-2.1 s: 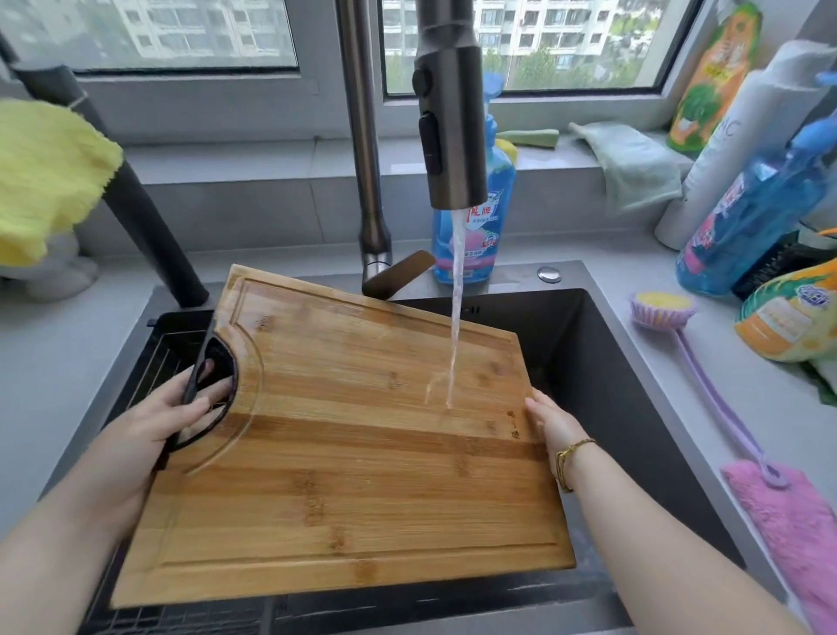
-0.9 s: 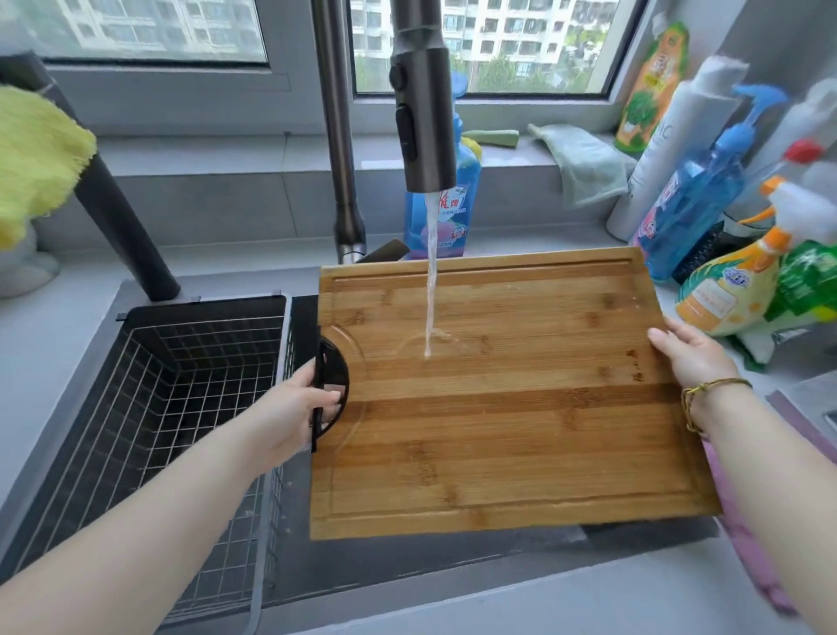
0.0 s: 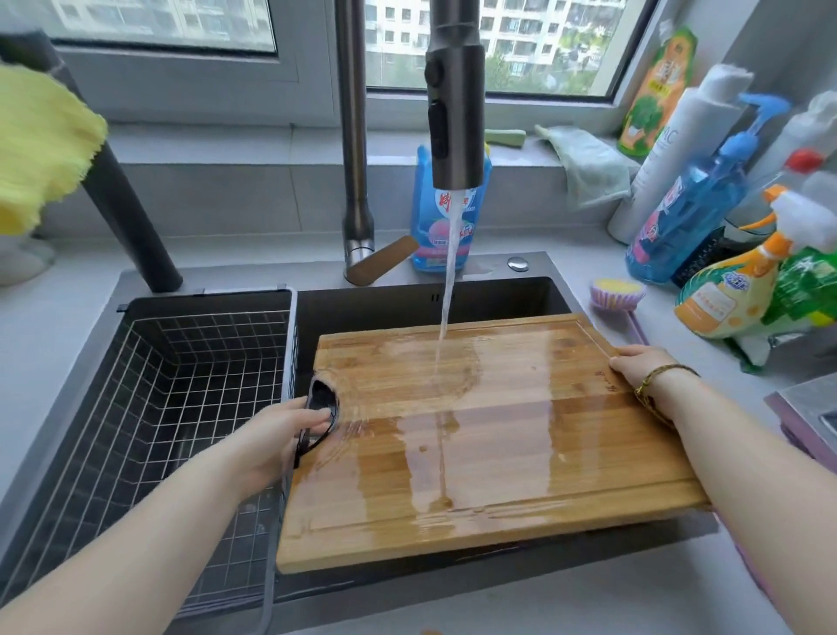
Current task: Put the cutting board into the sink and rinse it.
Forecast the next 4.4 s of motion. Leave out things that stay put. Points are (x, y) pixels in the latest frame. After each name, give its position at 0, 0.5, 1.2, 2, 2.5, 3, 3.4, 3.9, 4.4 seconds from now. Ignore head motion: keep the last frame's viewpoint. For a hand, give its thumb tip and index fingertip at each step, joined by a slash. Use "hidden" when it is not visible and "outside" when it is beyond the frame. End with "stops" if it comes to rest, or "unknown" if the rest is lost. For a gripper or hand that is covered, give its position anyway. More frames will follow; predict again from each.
bamboo cutting board: (477, 426) (426, 430) (313, 422) (174, 492) (58, 464) outside (39, 450) (105, 423) (125, 426)
left hand: (333, 416)/(342, 407) (280, 393)/(294, 389) (155, 381)/(178, 349) outside outside outside outside outside outside
right hand: (610, 360)/(610, 351) (568, 387)/(569, 381) (465, 380)/(464, 378) (373, 424)/(361, 418) (284, 406)/(275, 380) (184, 422)/(180, 433) (272, 426)/(291, 392) (277, 440)/(287, 398) (268, 444)/(274, 409)

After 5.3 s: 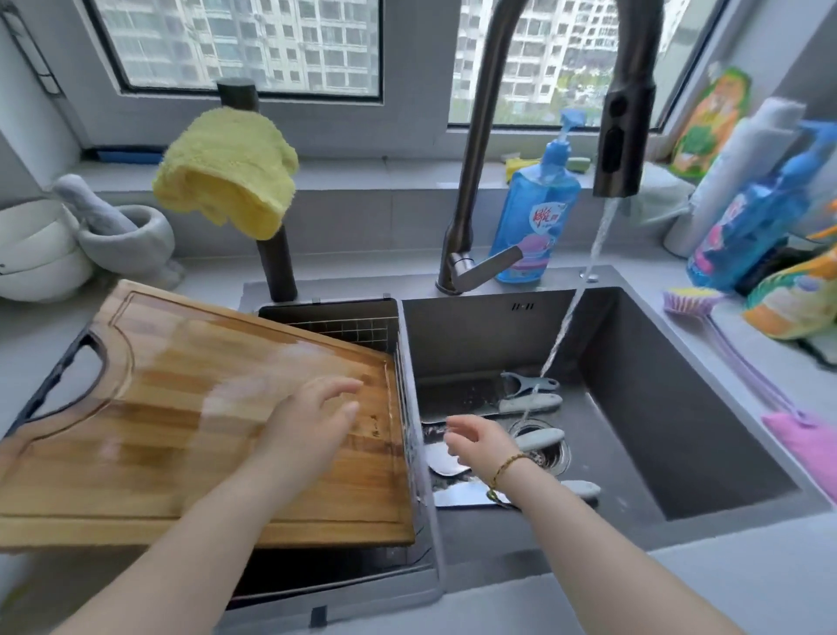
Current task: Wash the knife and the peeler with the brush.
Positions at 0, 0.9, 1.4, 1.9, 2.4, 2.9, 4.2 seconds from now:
large white-handled cleaver: (490, 407) (486, 398) (482, 404) (502, 394) (625, 365) (660, 360) (598, 385)
purple dish brush: (732, 347) (732, 347) (732, 347) (732, 347) (732, 347) (732, 347) (712, 374)
left hand: (352, 390)/(364, 367) (443, 400)/(426, 355) (430, 463)/(411, 408) (441, 395)/(421, 355) (599, 408)/(602, 434) (655, 396)/(664, 411) (580, 413)/(581, 431)
right hand: (444, 433)/(442, 418) (534, 407)/(515, 392) (523, 414)/(504, 397) (538, 404)/(528, 390) (639, 410)/(636, 398) (648, 423)/(634, 406) (695, 427)/(664, 379)

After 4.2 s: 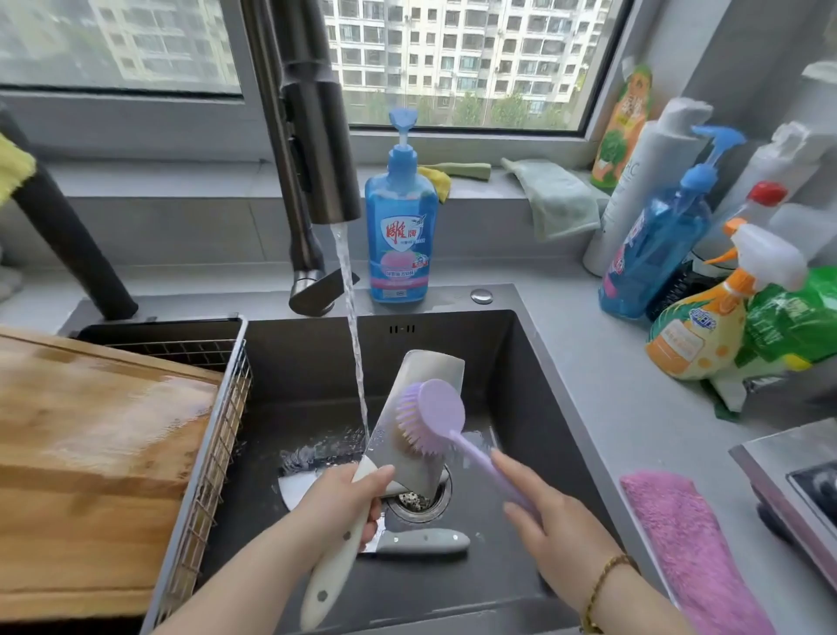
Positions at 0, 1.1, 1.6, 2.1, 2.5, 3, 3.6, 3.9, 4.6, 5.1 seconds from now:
large white-handled cleaver: (399, 439) (380, 464) (373, 461) (369, 438) (367, 437) (330, 427) (345, 443) (349, 446) (342, 433) (345, 439)
purple dish brush: (468, 448) (432, 416) (425, 432) (416, 461) (485, 385) (419, 444) (426, 433) (431, 434) (410, 466) (421, 461)
left hand: (391, 467)/(377, 493) (367, 487)/(355, 512) (363, 478)/(348, 502) (360, 478)/(344, 498) (324, 479)/(316, 477) (261, 537)/(275, 482) (300, 473)/(300, 452) (300, 459)/(305, 442) (314, 450)/(315, 438) (315, 456)/(316, 443)
right hand: (496, 500)/(466, 438) (440, 419)/(414, 401) (447, 437)/(413, 418) (445, 471)/(404, 443) (504, 428)/(493, 393) (442, 445)/(416, 423) (444, 443)/(422, 427) (447, 448)/(423, 439) (441, 477)/(405, 434) (456, 470)/(418, 430)

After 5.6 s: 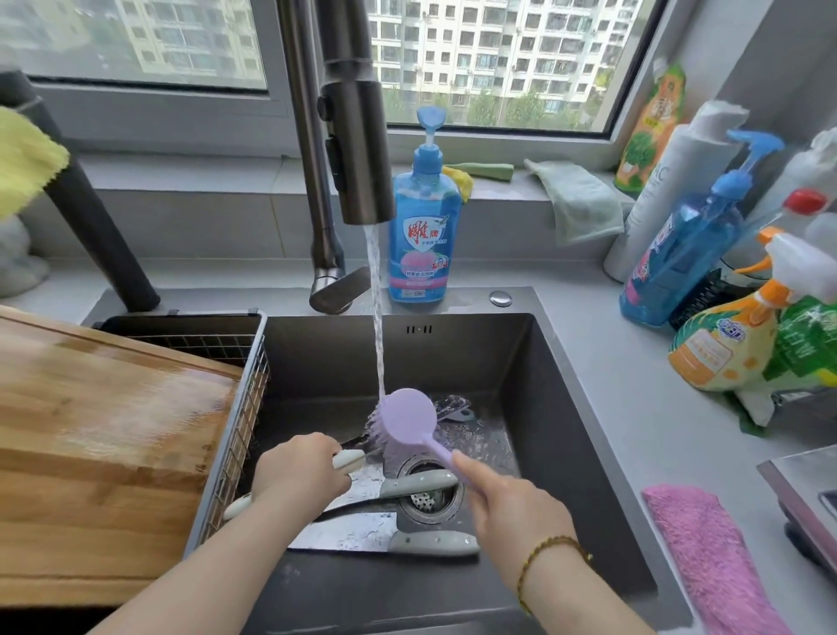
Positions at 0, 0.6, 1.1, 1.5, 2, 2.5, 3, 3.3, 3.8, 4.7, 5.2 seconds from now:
large white-handled cleaver: (356, 448) (390, 423) (394, 426) (411, 409) (391, 419) (416, 420) (409, 426) (400, 424) (367, 423) (442, 395) (367, 417)
purple dish brush: (441, 453) (615, 371) (635, 385) (631, 402) stops
left hand: (340, 460)/(342, 455) (360, 468)/(335, 493) (366, 460)/(364, 491) (402, 446)/(423, 462) (345, 468)/(358, 414) (401, 468)/(414, 398) (371, 514)/(396, 434) (387, 485)/(421, 465) (356, 425)/(369, 439) (366, 463)/(377, 460) (300, 494)/(309, 482)
right hand: (469, 469)/(438, 428) (630, 400)/(618, 418) (648, 403)/(662, 400) (375, 524)/(393, 507) (460, 504)/(466, 485) (490, 507)/(494, 489) (485, 509)/(488, 491) (476, 516)/(484, 496) (433, 517)/(437, 491) (382, 454)/(379, 464) (395, 460)/(398, 427)

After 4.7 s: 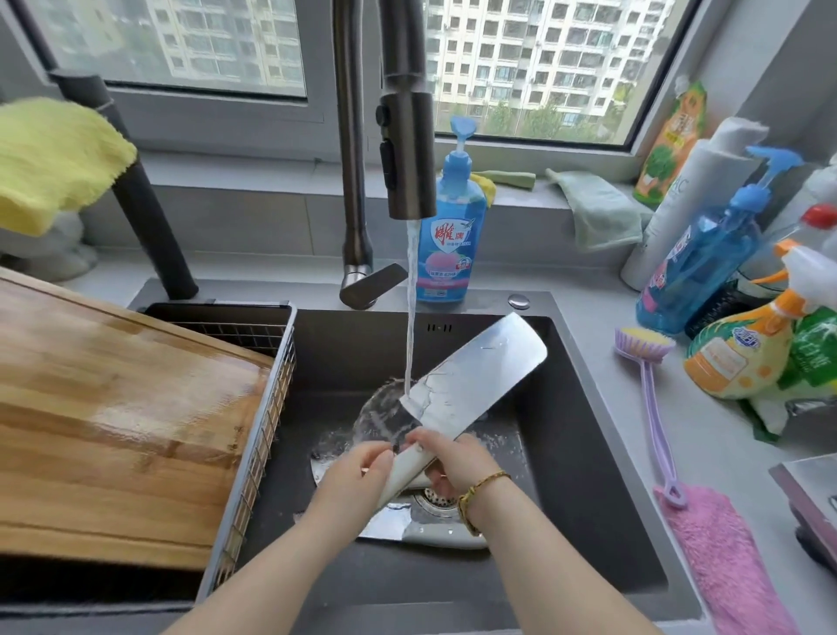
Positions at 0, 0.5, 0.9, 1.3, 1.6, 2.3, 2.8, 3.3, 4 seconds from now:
large white-handled cleaver: (464, 386) (396, 405) (388, 419) (400, 414) (371, 424) (176, 408) (218, 414) (231, 424) (229, 413)
smaller curved white-handled cleaver: (327, 471) (327, 471) (327, 471) (327, 471) (327, 471) (327, 471) (327, 471) (327, 471) (355, 470)
left hand: (392, 446)/(401, 444) (329, 472)/(337, 461) (312, 473)/(319, 459) (326, 483)/(333, 468) (298, 482)/(294, 473) (128, 466)/(120, 484) (178, 472)/(159, 474) (232, 508)/(194, 519) (297, 437)/(279, 384)
right hand: (406, 439)/(404, 447) (419, 443)/(422, 414) (428, 449)/(433, 376) (392, 542)/(378, 436) (452, 441)/(461, 377) (220, 467)/(224, 442) (221, 471)/(221, 447) (223, 473)/(226, 444) (399, 473)/(396, 483)

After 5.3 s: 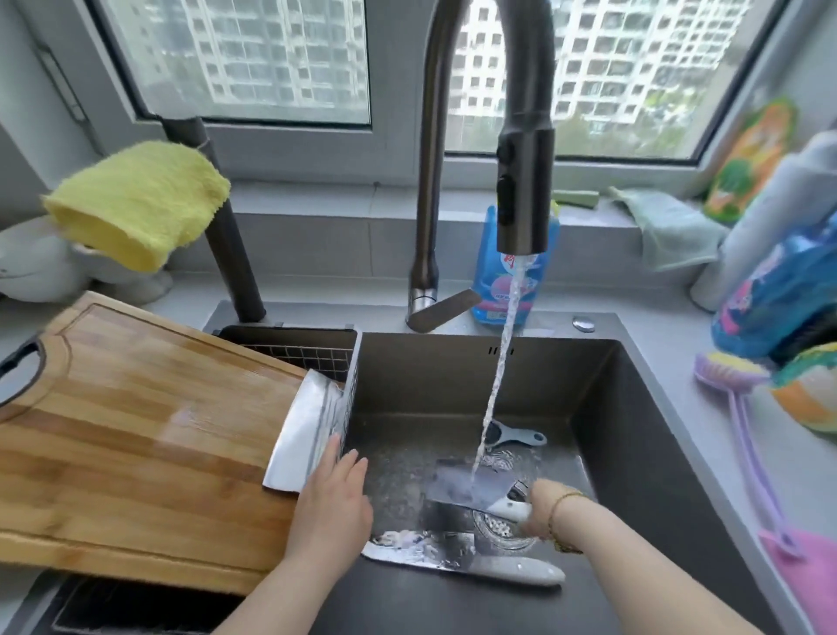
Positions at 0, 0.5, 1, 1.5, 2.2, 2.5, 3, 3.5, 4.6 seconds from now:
smaller curved white-handled cleaver: (473, 490) (536, 452) (544, 445) (515, 437) (488, 459) (494, 478) (497, 488) (503, 480) (467, 454)
purple dish brush: (747, 445) (747, 445) (747, 445) (750, 418) (606, 479) (566, 459) (544, 475) (550, 487) (601, 430)
left hand: (366, 482)/(364, 441) (566, 493)/(566, 526) (593, 517)/(596, 539) (540, 479)/(543, 498) (500, 495)/(492, 517) (502, 497)/(492, 518) (497, 503)/(485, 518) (504, 504)/(491, 520) (468, 519)/(469, 514)
right hand: (512, 524)/(522, 522) (544, 547)/(549, 531) (555, 547)/(562, 518) (743, 432)/(766, 429) (625, 506)/(595, 458) (578, 464)/(543, 435) (561, 479)/(528, 461) (565, 485)/(534, 465) (610, 442)/(591, 416)

